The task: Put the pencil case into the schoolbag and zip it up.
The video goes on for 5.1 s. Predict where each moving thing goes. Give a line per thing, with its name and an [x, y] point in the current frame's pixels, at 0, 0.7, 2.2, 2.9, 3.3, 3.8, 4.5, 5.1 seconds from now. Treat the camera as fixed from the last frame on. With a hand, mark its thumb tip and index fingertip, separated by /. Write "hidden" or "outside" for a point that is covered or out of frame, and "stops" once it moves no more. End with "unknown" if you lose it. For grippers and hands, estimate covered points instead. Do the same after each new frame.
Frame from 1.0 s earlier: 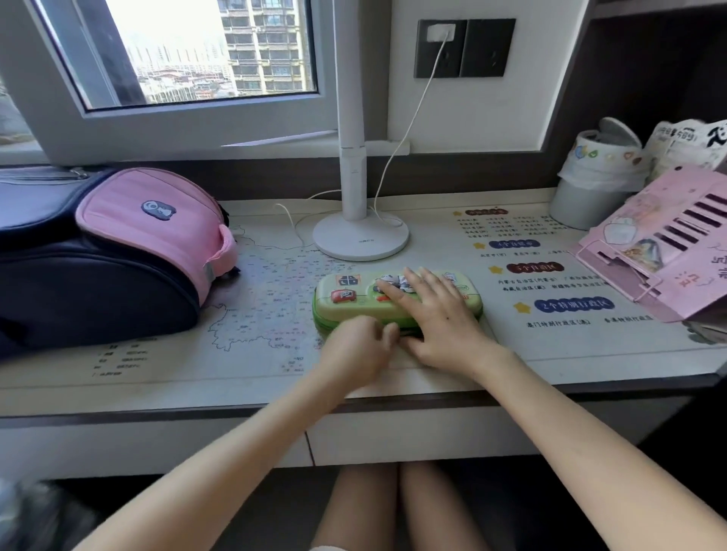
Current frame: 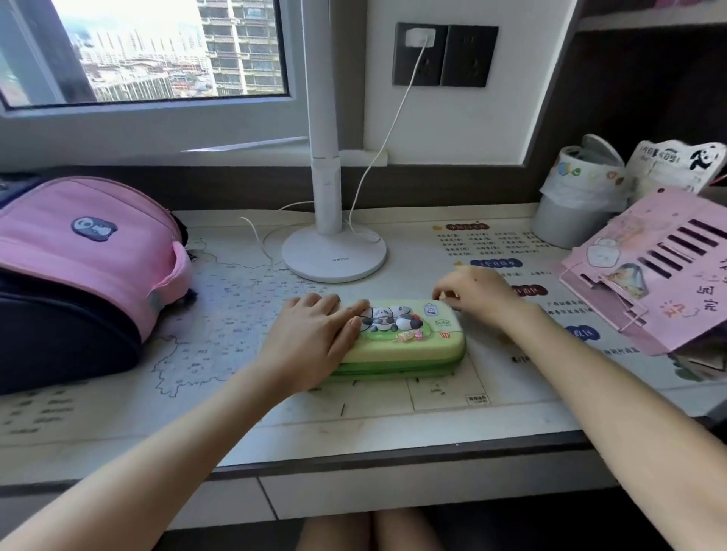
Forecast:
green pencil case: [381, 337] [445, 299] [458, 303] [458, 303] [458, 303] [458, 303] [458, 303] [478, 264]
navy and pink schoolbag: [70, 278] outside [116, 395] [136, 313] [138, 305] [111, 360] [132, 381] [187, 329]
left hand: [356, 317]/[365, 301] [199, 296]/[191, 267] outside/[33, 309] [118, 308]/[131, 258] outside/[29, 251] [37, 260]/[132, 245] outside/[347, 520] [177, 301]/[168, 231]
right hand: [442, 299]/[438, 298] [407, 320]/[433, 259] [373, 306]/[360, 316] [256, 184]/[235, 175] [104, 332]/[58, 338] [236, 515]/[253, 536] [381, 354]/[387, 328] [478, 266]/[498, 244]

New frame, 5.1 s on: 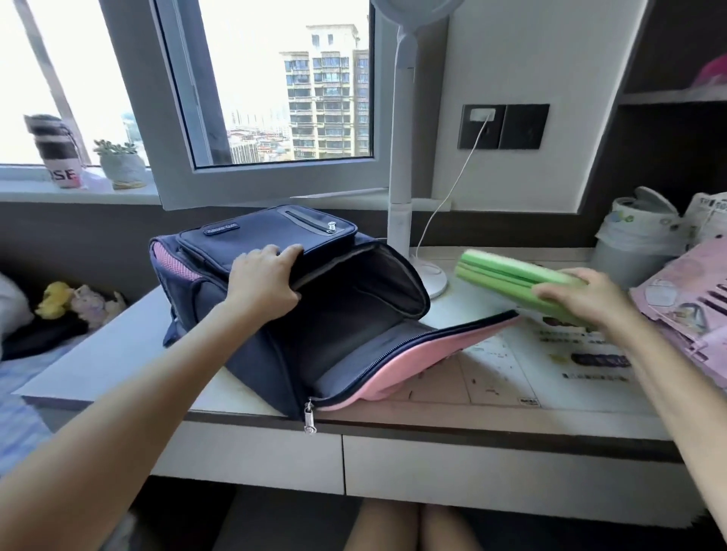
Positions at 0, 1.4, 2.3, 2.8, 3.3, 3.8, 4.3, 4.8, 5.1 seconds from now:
green pencil case: [528, 285] [306, 325] [292, 323] hidden hidden hidden hidden hidden hidden
navy and pink schoolbag: [304, 312] [294, 299] [291, 308] [285, 306] [276, 301] [276, 296] [291, 297] [299, 310] [296, 302]
left hand: [297, 294]/[296, 247] [244, 217]/[244, 206] [253, 429]/[236, 433] [249, 409]/[239, 426] [237, 374]/[222, 398] [253, 349]/[231, 369] [234, 376]/[205, 402] [373, 248]/[359, 239] [359, 221]/[346, 222]
right hand: [528, 287]/[547, 272] [309, 360]/[315, 310] [400, 343]/[401, 334] [302, 306]/[273, 284] [235, 367]/[237, 370] [208, 248]/[221, 252] [397, 251]/[403, 270] [404, 261]/[417, 269] [431, 322]/[449, 331]

